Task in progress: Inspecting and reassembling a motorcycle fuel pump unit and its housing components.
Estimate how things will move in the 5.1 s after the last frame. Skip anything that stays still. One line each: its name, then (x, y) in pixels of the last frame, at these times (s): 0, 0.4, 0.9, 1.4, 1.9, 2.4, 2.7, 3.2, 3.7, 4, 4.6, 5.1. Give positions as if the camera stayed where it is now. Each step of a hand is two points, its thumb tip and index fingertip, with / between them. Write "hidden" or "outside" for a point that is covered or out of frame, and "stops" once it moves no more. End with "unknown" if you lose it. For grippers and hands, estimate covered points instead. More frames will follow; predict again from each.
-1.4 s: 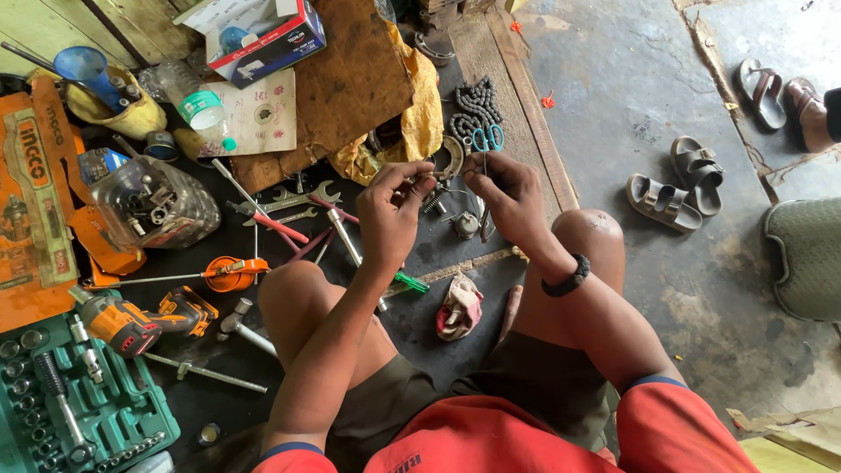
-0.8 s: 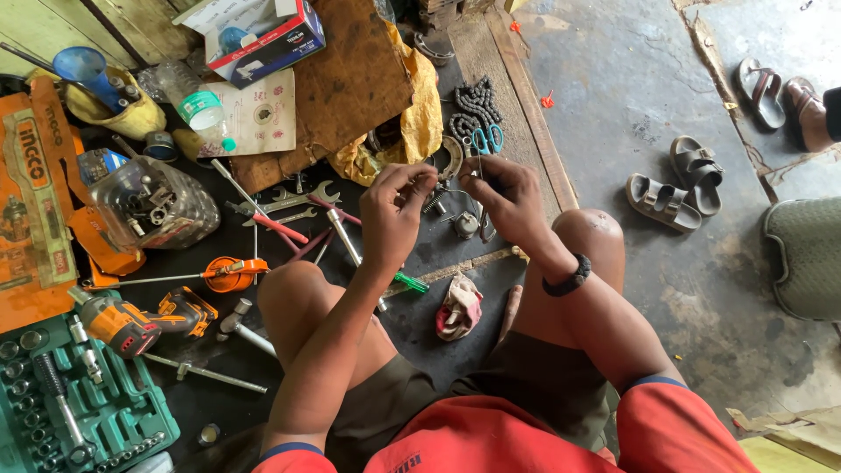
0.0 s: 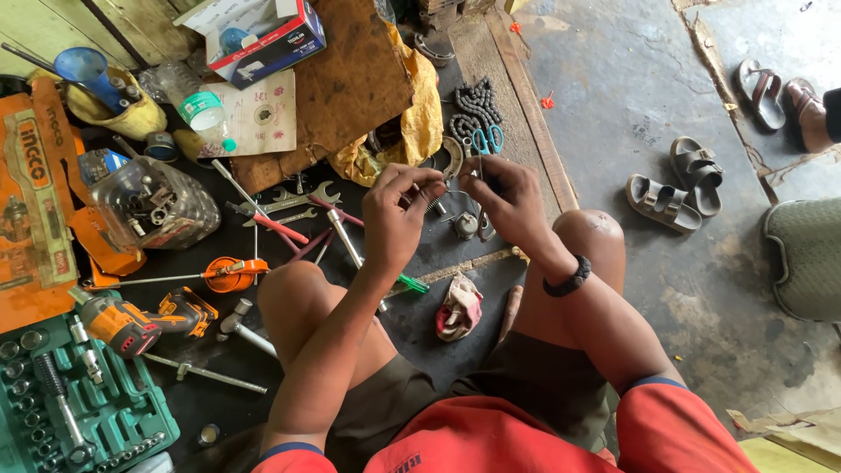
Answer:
left hand: (443, 183)/(437, 180) (438, 178)/(438, 168) (438, 181)/(437, 165) (432, 177)/(419, 209) (442, 185)/(434, 174) (438, 179)/(413, 208) (442, 184)/(433, 181) (443, 185)/(434, 170) (436, 182)/(429, 174) (435, 189)/(429, 175) (443, 189)/(434, 184) (448, 193)/(439, 181)
right hand: (466, 181)/(463, 173) (459, 180)/(458, 170) (464, 177)/(464, 169) (455, 190)/(452, 181) (459, 184)/(457, 174) (451, 198)/(448, 185) (454, 193)/(453, 182) (460, 185)/(458, 174) (461, 183)/(459, 173) (457, 188)/(456, 177) (457, 194)/(454, 185) (455, 190)/(454, 188)

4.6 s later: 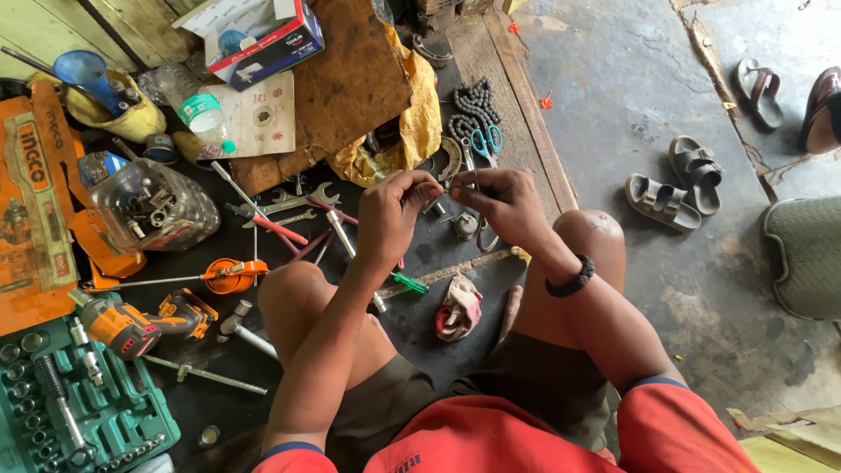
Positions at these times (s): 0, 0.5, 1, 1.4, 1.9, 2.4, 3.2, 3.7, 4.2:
small fuel pump valve part: (443, 191) (444, 190) (430, 174) (444, 186) (437, 183) (432, 187) (446, 195) (436, 191) (439, 197)
left hand: (443, 188)/(434, 183) (448, 192)/(439, 180) (428, 178)/(426, 163) (442, 188)/(433, 181) (433, 178)/(429, 190) (433, 180)/(430, 195) (448, 190)/(442, 190) (439, 183)/(435, 200) (442, 198)/(432, 183)
right hand: (457, 193)/(454, 184) (455, 190)/(454, 187) (459, 183)/(460, 180) (461, 191)/(460, 189) (459, 189)/(464, 183) (480, 183)/(480, 185) (471, 187)/(468, 187) (475, 180)/(475, 181) (464, 194)/(464, 186)

